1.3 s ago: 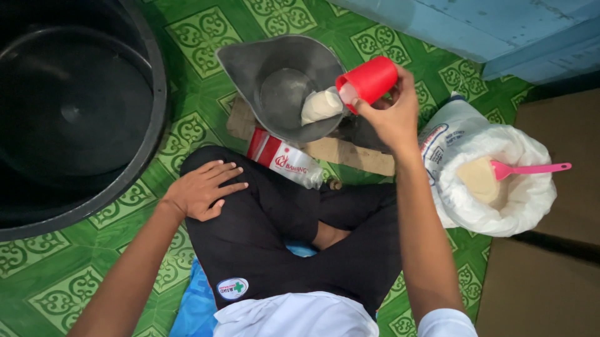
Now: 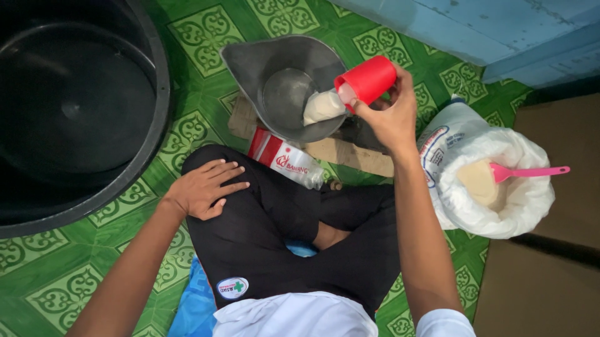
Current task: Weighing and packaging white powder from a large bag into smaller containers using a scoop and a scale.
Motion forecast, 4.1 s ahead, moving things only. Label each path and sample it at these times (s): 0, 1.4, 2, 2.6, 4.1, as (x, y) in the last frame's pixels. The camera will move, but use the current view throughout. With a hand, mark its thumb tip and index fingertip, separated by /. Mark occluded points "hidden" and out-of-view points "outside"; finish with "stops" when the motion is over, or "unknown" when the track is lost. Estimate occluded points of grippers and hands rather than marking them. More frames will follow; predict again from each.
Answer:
red plastic cup: (367, 82) (366, 83) (366, 84) (391, 97) (384, 175)
right hand: (353, 101)/(385, 68) (349, 102)/(384, 68) (355, 102)/(386, 69) (404, 96)/(403, 91) (400, 177)/(394, 170)

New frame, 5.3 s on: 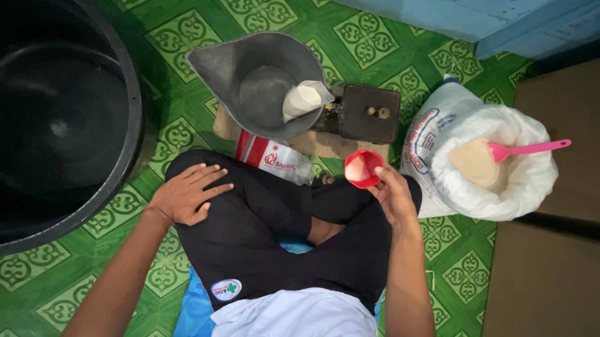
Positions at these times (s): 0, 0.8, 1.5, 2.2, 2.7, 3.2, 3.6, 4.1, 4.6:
red plastic cup: (365, 169) (363, 170) (360, 168) (375, 106) (359, 80) (344, 74) (338, 74) stops
right hand: (377, 166)/(374, 160) (375, 168)/(373, 162) (371, 166)/(369, 161) (385, 102)/(390, 94) (353, 84)/(381, 62) (334, 92)/(367, 57) (324, 92)/(360, 55) (323, 92)/(354, 55) (323, 91)/(354, 55)

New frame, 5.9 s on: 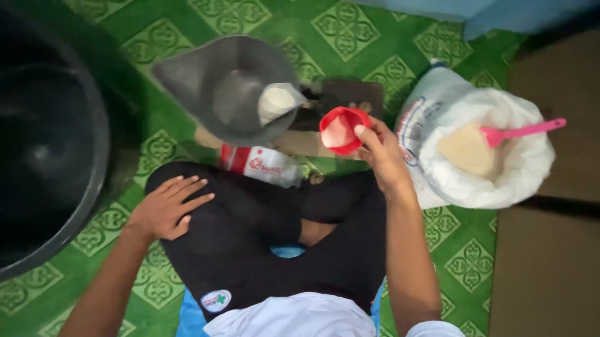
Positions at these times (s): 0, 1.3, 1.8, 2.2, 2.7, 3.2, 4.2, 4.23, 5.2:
red plastic cup: (344, 130) (462, 139) (459, 144) stops
small clear bag of white powder: (279, 101) (279, 101) (279, 101) (279, 101) (276, 100) (278, 99) (230, 131) (227, 134) (214, 177)
left hand: (190, 219)/(213, 196) (182, 209)/(195, 189) (206, 203)/(217, 190) (265, 155)/(276, 140) (281, 119)/(279, 114) (274, 113)/(273, 112) (188, 129)/(187, 133) (179, 137)/(180, 138) (244, 223)/(221, 176)
right hand: (356, 126)/(358, 116) (481, 149)/(485, 130) (451, 128)/(477, 115) (331, 100)/(336, 76) (285, 92)/(284, 85) (286, 84)/(284, 83) (251, 117)/(251, 118) (247, 120)/(247, 120) (263, 235)/(256, 167)

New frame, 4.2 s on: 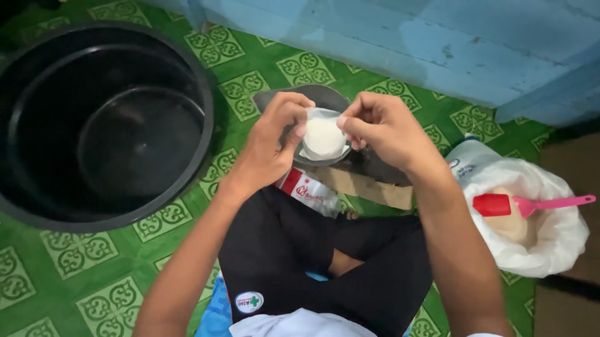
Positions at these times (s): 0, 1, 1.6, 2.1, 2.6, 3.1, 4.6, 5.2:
small clear bag of white powder: (324, 135) (310, 163) (299, 173) (256, 188) (175, 203) (109, 161) (193, 162) (193, 162)
left hand: (303, 126)/(303, 127) (329, 194)/(318, 160) (319, 218)/(293, 155) (281, 212)/(254, 171) (209, 216)/(182, 179) (111, 160)/(108, 158) (165, 154)/(161, 128) (303, 196)/(305, 191)
right hand: (343, 126)/(342, 127) (338, 209)/(334, 166) (330, 193)/(322, 179) (300, 191)/(300, 162) (197, 189)/(185, 198) (124, 141)/(124, 153) (185, 133)/(171, 120) (329, 192)/(326, 187)

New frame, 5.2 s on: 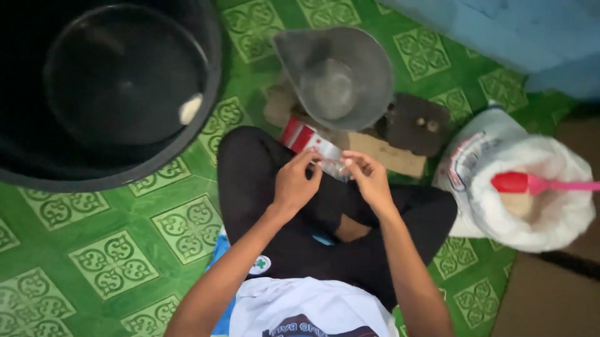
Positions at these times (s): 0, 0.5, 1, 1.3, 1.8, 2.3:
left hand: (320, 164)/(323, 158) (326, 175)/(328, 162) (327, 177)/(326, 153) (325, 180)/(325, 151) stops
right hand: (346, 160)/(343, 154) (347, 179)/(340, 171) (337, 161)/(334, 162) (332, 154)/(333, 157) (337, 154)/(334, 157) (343, 161)/(343, 158)

